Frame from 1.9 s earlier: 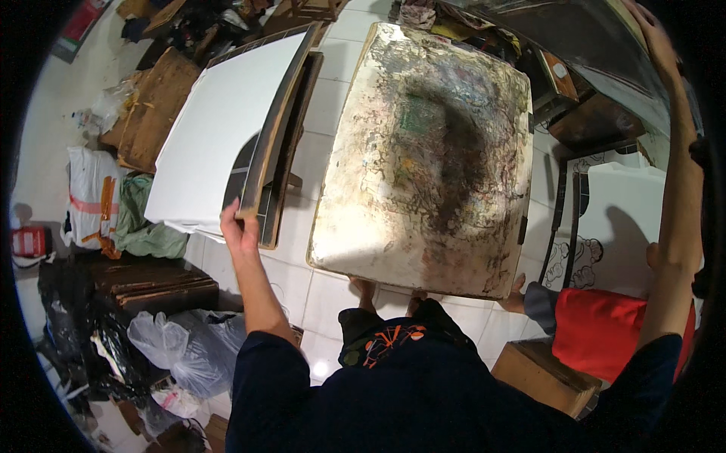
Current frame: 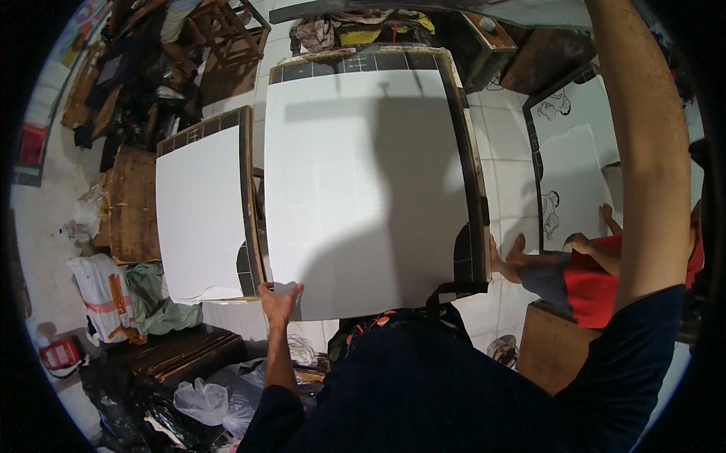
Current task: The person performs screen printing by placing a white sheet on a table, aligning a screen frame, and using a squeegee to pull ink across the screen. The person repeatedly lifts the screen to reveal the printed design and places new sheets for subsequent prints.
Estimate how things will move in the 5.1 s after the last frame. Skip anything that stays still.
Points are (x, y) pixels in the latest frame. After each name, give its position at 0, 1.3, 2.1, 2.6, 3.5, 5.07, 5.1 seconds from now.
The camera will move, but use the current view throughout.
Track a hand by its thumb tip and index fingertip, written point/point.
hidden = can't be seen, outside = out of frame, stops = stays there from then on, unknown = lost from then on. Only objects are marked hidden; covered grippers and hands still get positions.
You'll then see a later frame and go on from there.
wooden screen printing frame: hidden (446, 144) (443, 153) (447, 149) (447, 149) outside outside
ink-stained squeegee: hidden (431, 126) (417, 86) (437, 211) (433, 144) hidden hidden
board with white sheet: (369, 187) (350, 188) stops
left hand: (299, 286)/(271, 286) (395, 241)/(363, 204) (393, 250)/(362, 210) (389, 240)/(363, 202) (389, 237)/(357, 203) (267, 282)/(257, 257) (267, 280)/(258, 254)

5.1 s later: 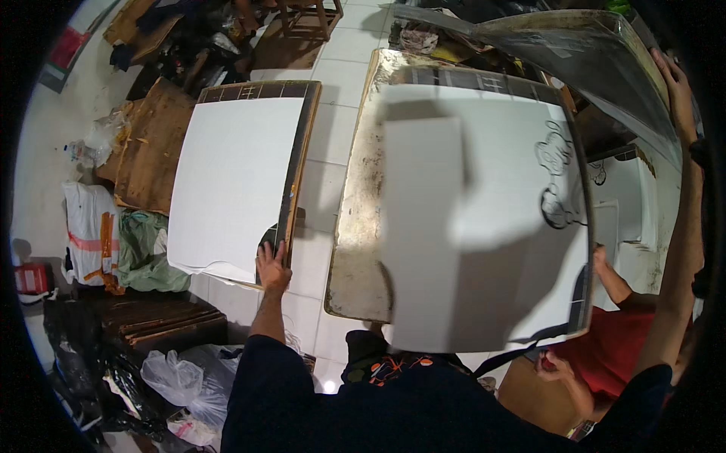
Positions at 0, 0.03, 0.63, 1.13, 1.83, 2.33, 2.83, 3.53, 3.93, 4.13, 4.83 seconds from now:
wooden screen printing frame: (573, 62) (574, 61) (584, 68) (608, 90) (626, 97) (609, 153) (522, 188) (502, 190) (509, 189) (508, 189) (497, 193)
ink-stained squeegee: hidden hidden hidden hidden hidden (587, 133) (496, 232) (496, 126) (495, 208) (499, 222) (506, 128)
board with white sheet: (242, 181) (242, 181) (363, 199) (410, 212) (423, 200) (430, 194) stops
left hand: (284, 268)/(281, 239) (285, 267)/(284, 237) (463, 291)/(468, 262) (317, 260)/(290, 253) (334, 242)/(303, 237) (489, 190)/(482, 169) (438, 244)/(418, 236) (439, 273)/(423, 227) (438, 264)/(424, 222) (438, 263)/(423, 222) (428, 271)/(416, 227)
right hand: (655, 57)/(653, 48) (654, 56)/(652, 46) (643, 58)/(649, 62) (641, 31)/(645, 51) unknown

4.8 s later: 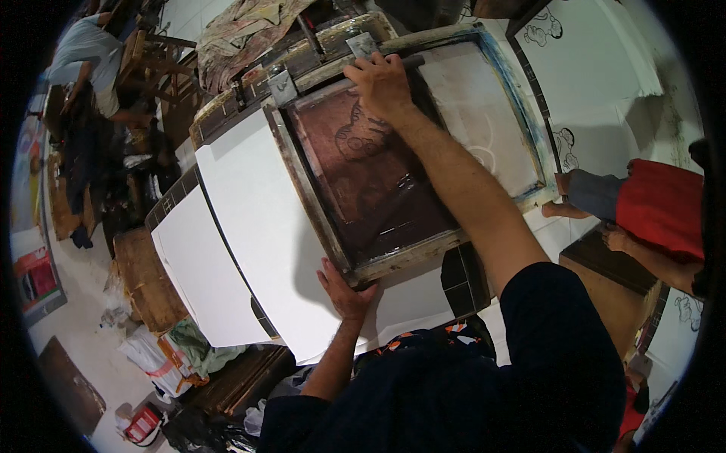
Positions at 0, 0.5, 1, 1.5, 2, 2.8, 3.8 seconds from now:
ink-stained squeegee: (361, 84) (418, 172) (405, 190) (375, 130) (372, 133) (416, 238) (373, 124)
right hand: (357, 86)/(350, 75) (419, 174)/(416, 164) (410, 191)/(401, 181) (382, 138)/(364, 123) (377, 136)/(366, 125) (423, 242)/(410, 226) (381, 132)/(363, 114)

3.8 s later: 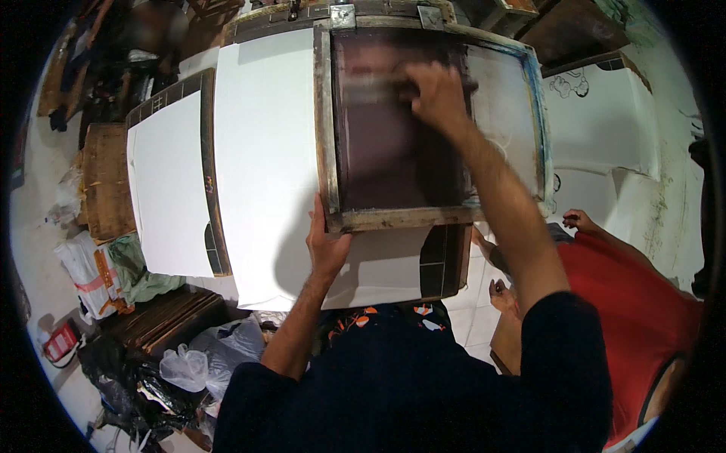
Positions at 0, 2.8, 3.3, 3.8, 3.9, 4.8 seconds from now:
wooden screen printing frame: (433, 125) outside outside outside outside outside
board with white sheet: (176, 181) (246, 189) (292, 193) (294, 185) (292, 181) (301, 163)
left hand: (349, 228)/(316, 192) (356, 225)/(362, 182) (307, 186)/(273, 173) (310, 190)/(280, 169) (351, 171)/(326, 146) (224, 259)/(219, 272)

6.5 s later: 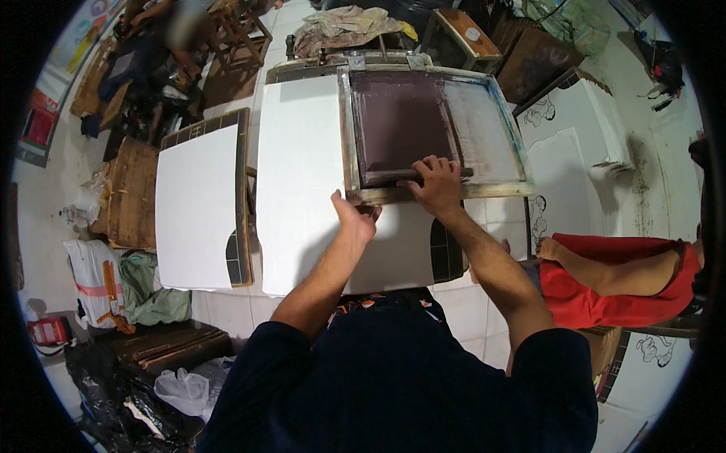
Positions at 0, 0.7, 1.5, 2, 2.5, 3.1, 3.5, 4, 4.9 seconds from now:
wooden screen printing frame: (431, 134) (422, 138) (420, 144) (422, 146) (424, 141) (423, 144) (423, 144) (432, 122) (444, 0)
ink-stained squeegee: (417, 176) (413, 167) (399, 90) (409, 165) (415, 183) (402, 115) (397, 104) (429, 172) hidden
left hand: (340, 181)/(360, 182) (373, 234)/(345, 198) (373, 243)/(342, 205) (371, 233)/(343, 198) (368, 217)/(339, 188) (360, 227)/(337, 197) (357, 227)/(337, 196) (374, 196)/(332, 159) (261, 279)/(243, 261)
right hand: (404, 179)/(418, 162) (416, 171)/(409, 157) (402, 98)/(395, 82) (414, 176)/(407, 155) (418, 187)/(412, 170) (399, 122)/(398, 109) (397, 111)/(396, 101) (418, 180)/(428, 157) outside

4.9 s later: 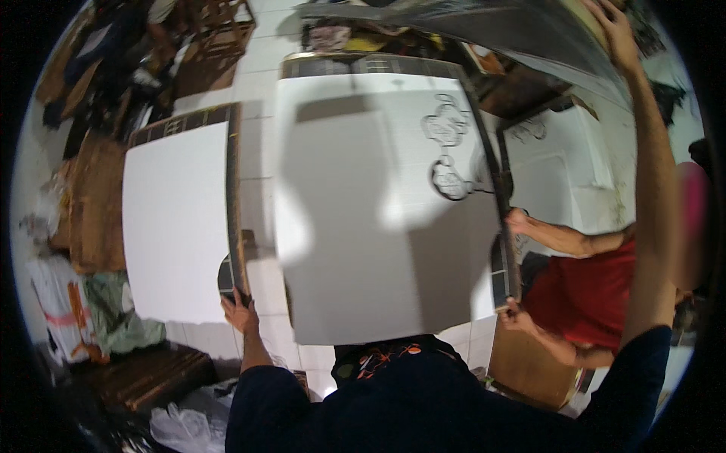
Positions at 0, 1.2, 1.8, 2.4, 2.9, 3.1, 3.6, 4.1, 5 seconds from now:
wooden screen printing frame: (522, 34) (522, 33) (548, 49) (545, 56) (537, 134) (479, 164) (450, 164) (449, 168) (458, 166)
ink-stained squeegee: hidden outside hidden hidden (517, 132) (466, 210) (438, 134) (434, 145) (453, 201)
board with white sheet: (184, 217) (330, 229) (368, 201) stops
left hand: (254, 304)/(233, 285) (345, 284)/(336, 266) (289, 267)/(258, 275) (288, 258)/(249, 268) (416, 179)/(414, 159) (383, 215)/(398, 216) (396, 258)/(370, 221) (396, 260)/(374, 222) (397, 247)/(370, 213)
right hand: (587, 1)/(599, 5) (559, 3)/outside outside outside (516, 132)/(539, 109) (453, 214)/(467, 197) (437, 142)/(438, 128) (433, 155)/(433, 135) (455, 209)/(451, 191)

